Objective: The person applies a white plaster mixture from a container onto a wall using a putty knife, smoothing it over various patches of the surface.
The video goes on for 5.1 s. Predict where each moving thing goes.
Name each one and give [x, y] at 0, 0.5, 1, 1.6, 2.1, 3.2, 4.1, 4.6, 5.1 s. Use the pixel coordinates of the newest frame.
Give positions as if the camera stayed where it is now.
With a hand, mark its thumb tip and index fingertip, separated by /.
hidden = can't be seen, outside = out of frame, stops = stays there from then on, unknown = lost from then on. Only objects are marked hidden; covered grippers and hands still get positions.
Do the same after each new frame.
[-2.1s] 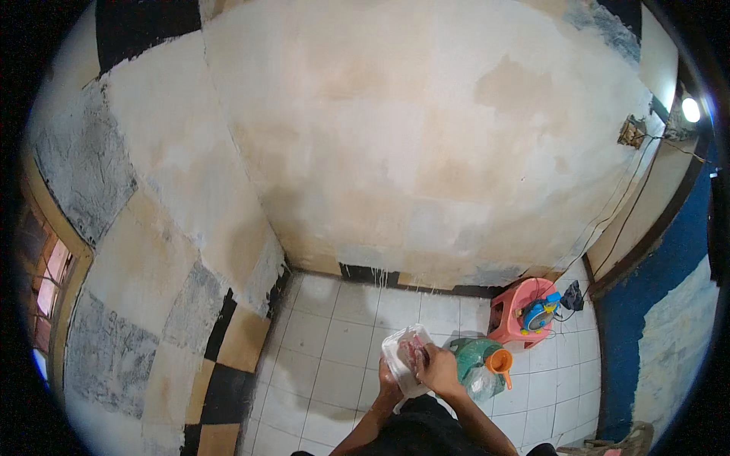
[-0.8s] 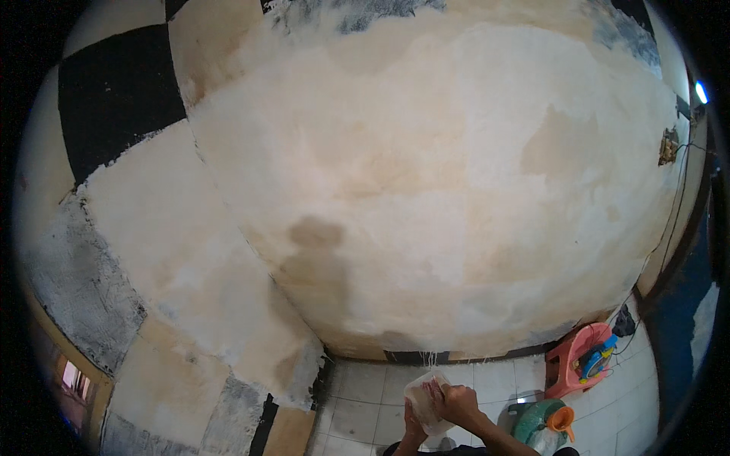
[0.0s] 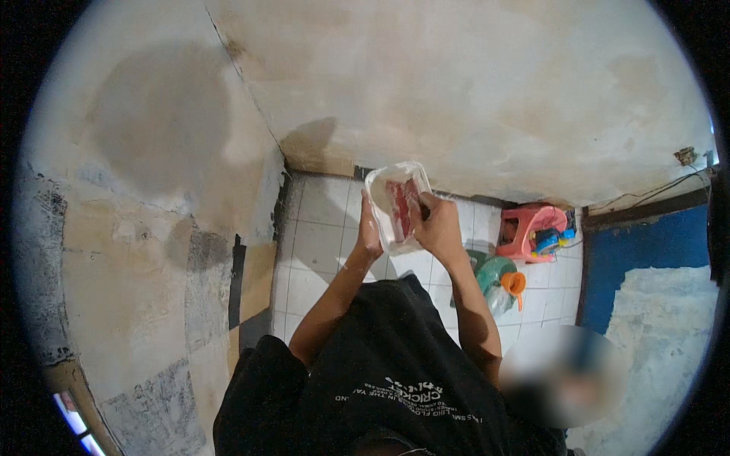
white plastic plaster container: [399, 207] [387, 219] [386, 220] [391, 221] [389, 221] [388, 219] [380, 214] [389, 211] [388, 211]
red putty knife: [406, 206] [392, 212] [381, 220] [402, 213] [391, 222] [395, 223] [399, 215] [411, 204] [421, 208]
left hand: [364, 189]/[395, 180] [352, 199]/[383, 190] [350, 200]/[380, 195] [354, 199]/[383, 197] [354, 198]/[383, 196] [351, 205]/[386, 194] [346, 206]/[372, 192] stops
right hand: [411, 204]/[420, 210] [396, 212]/[406, 220] [383, 216]/[392, 221] [407, 207]/[418, 218] [397, 213]/[407, 223] [404, 226]/[410, 229] [406, 218]/[407, 215] [420, 210]/[422, 211] [432, 217]/[435, 221]

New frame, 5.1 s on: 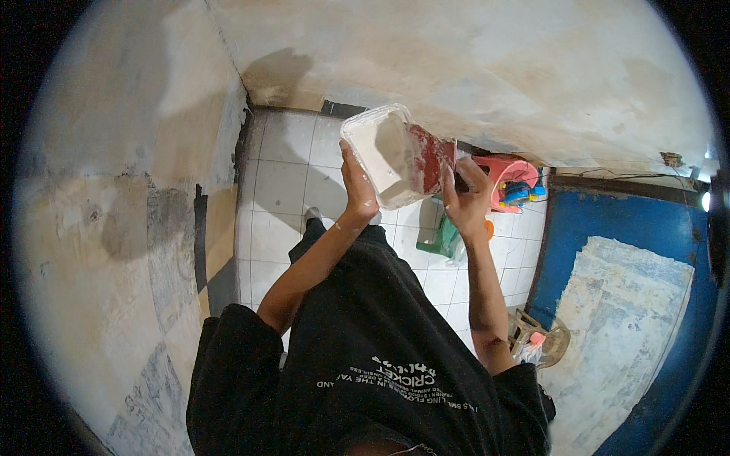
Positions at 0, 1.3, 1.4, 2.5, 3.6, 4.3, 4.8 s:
white plastic plaster container: [386, 156] [390, 166] [389, 166] [390, 168] stops
red putty knife: [435, 160] [400, 167] [399, 167] [403, 163] [393, 166] stops
left hand: [341, 145]/[367, 133] [351, 143]/[390, 136] [352, 143]/[390, 135] [353, 142]/[390, 136] [352, 149]/[385, 144] [359, 147]/[391, 138] [352, 148]/[389, 141]
right hand: [447, 170]/[450, 175] [410, 164]/[414, 168] [410, 163]/[414, 168] [408, 162]/[412, 166] [398, 168]/[402, 171] [407, 167]/[412, 171] [401, 165]/[405, 170]

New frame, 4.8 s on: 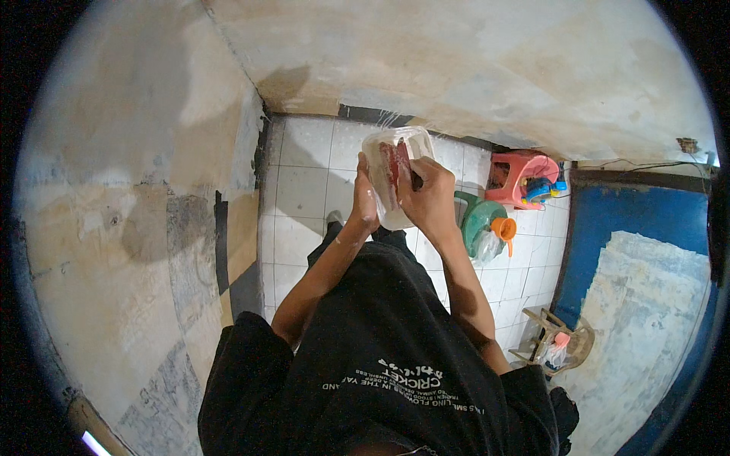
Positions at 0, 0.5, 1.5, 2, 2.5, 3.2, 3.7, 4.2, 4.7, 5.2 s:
red putty knife: [399, 170] [406, 174] [405, 172] [406, 173] [409, 174] [412, 175] [414, 178] [414, 177] [407, 180] [400, 180]
right hand: [404, 169]/[409, 175] [412, 171]/[415, 178] [411, 173]/[417, 179] [413, 173]/[418, 176] [415, 173]/[420, 178] [420, 174]/[426, 182] [420, 178]/[425, 183] [422, 174]/[429, 181] [416, 176]/[423, 181] [406, 177]/[412, 183]

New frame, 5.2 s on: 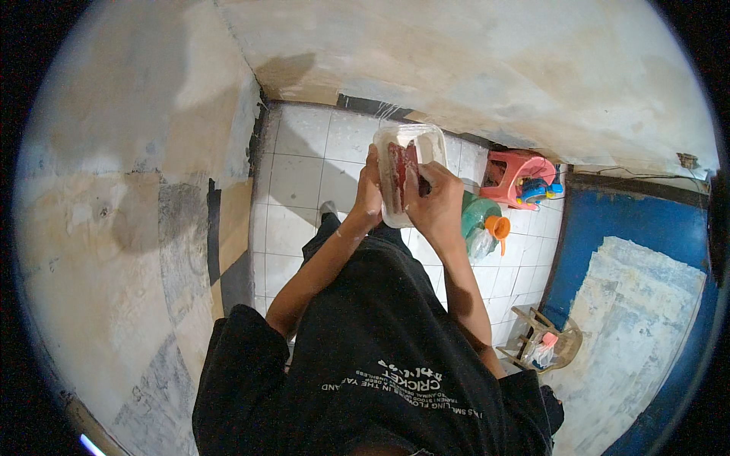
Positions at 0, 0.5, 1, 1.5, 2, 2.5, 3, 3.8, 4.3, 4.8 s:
red putty knife: [405, 176] [401, 175] [401, 171] [396, 170] [399, 163] [405, 163] [408, 164] [416, 171] [417, 176] [421, 170]
right hand: [412, 173]/[417, 179] [408, 172]/[414, 176] [410, 170]/[414, 174] [405, 167]/[411, 174] [407, 158]/[412, 163] [415, 157]/[419, 163] [417, 159]/[420, 165] [428, 168]/[431, 176] [430, 176]/[431, 183] [430, 170]/[436, 176]

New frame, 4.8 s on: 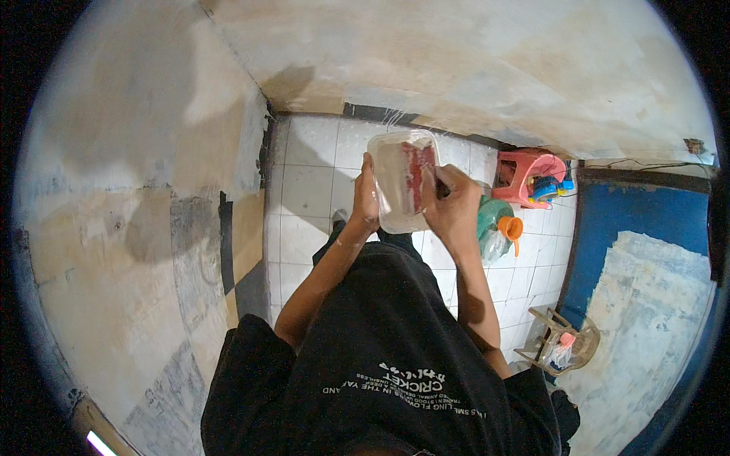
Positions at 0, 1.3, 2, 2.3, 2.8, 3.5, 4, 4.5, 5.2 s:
white plastic plaster container: [404, 181] [409, 184] [410, 178] [412, 182] [410, 182] [402, 182] [402, 182] [395, 185] [383, 183]
red putty knife: [420, 176] [438, 183] [444, 183] [428, 183] [426, 178] [420, 178] [408, 180] stops
left hand: [365, 155]/[397, 153] [369, 154]/[402, 156] [373, 159]/[410, 153] [374, 159]/[411, 155] [371, 158]/[406, 154] [364, 157]/[399, 152] [360, 157]/[394, 152] [351, 163]/[382, 158] [338, 163]/[368, 160]
right hand: [428, 175]/[436, 181] [451, 180]/[457, 190] [449, 181]/[454, 191] [432, 184]/[439, 193] [438, 178]/[439, 183] [429, 177]/[433, 183] [416, 181]/[422, 186] [414, 178]/[417, 184] [422, 177]/[424, 185]

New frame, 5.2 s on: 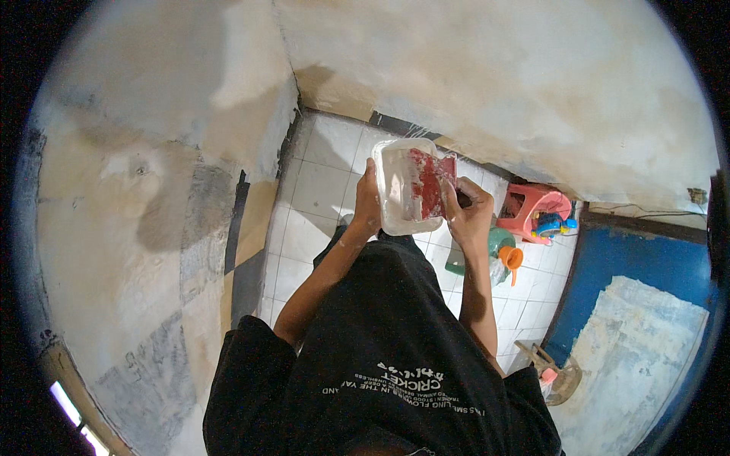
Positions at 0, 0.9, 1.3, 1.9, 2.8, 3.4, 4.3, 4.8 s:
white plastic plaster container: [407, 187] [395, 159] [402, 143] [417, 113] [436, 112] [434, 117] [432, 115] [437, 120]
red putty knife: [431, 186] [399, 149] [407, 131] [429, 102] [440, 96] [452, 101] stops
left hand: [369, 160]/[396, 163] [354, 136]/[386, 136] [362, 119]/[393, 121] [391, 87]/[414, 91] [411, 86]/[433, 91] [407, 89]/[431, 97] [405, 85]/[427, 94] [407, 91]/[433, 99]
right hand: [447, 185]/[446, 194] [405, 145]/[411, 149] [412, 128]/[417, 134] [434, 96]/[439, 104] [445, 93]/[449, 101] [457, 96]/[459, 105] stops

